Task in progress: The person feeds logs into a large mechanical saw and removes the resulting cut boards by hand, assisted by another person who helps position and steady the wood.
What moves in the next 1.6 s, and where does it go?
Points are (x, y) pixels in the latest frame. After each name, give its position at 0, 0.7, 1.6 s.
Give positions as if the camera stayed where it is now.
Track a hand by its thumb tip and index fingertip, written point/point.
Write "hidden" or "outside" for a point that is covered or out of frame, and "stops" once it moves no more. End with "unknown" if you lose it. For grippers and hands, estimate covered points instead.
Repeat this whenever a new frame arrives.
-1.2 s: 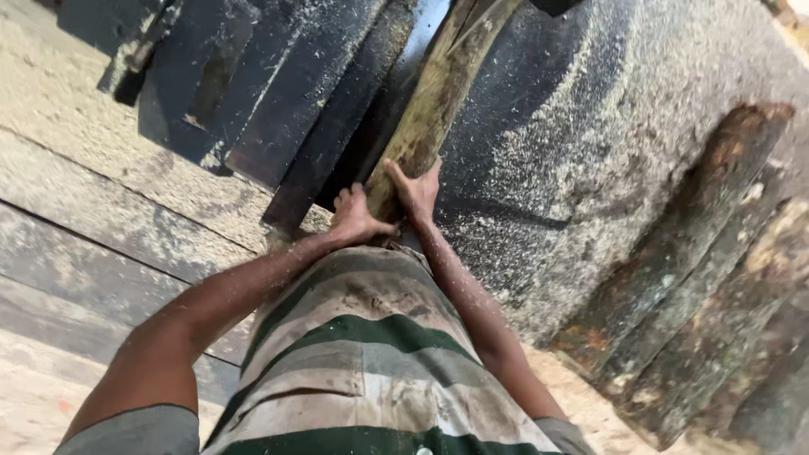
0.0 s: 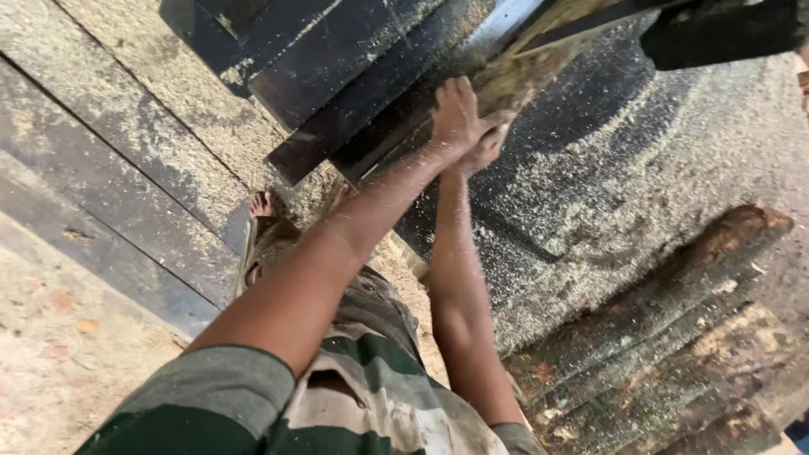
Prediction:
greenish bark-covered log: (556, 45) (596, 53) (490, 178)
left hand: (508, 119)/(464, 88) (225, 247)/(223, 246) (298, 264)/(292, 235)
right hand: (500, 134)/(493, 116) (493, 118)/(521, 116) (439, 191)/(507, 203)

